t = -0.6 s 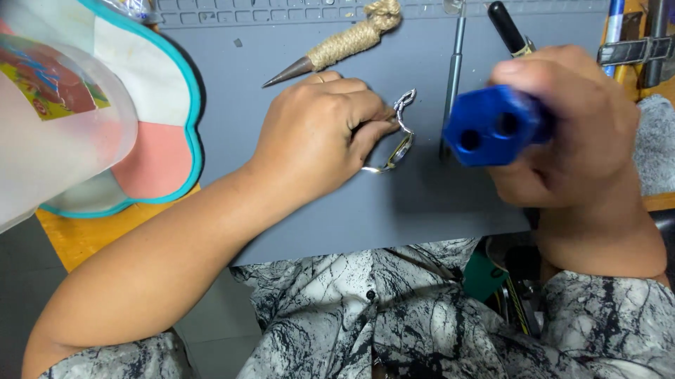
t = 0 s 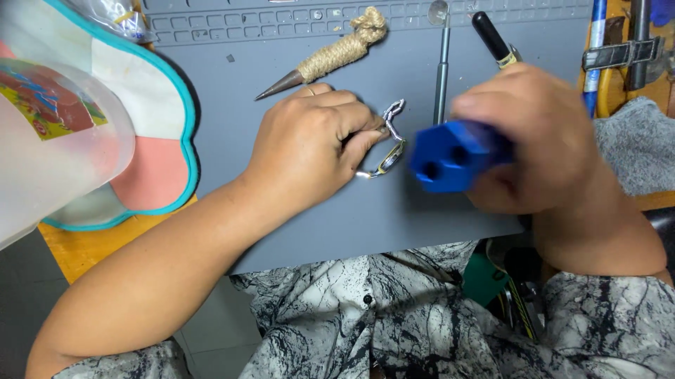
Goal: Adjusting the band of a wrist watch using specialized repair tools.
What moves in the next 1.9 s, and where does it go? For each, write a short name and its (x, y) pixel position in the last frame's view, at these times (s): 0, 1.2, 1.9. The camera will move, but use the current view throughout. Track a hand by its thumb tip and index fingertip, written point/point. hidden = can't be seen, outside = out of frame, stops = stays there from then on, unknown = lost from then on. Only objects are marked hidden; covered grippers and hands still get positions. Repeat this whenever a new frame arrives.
blue hexagonal watch repair tool: (457, 156) (421, 136) (406, 124)
right hand: (443, 143)/(453, 100) (424, 154)/(434, 103) (417, 145)/(430, 95)

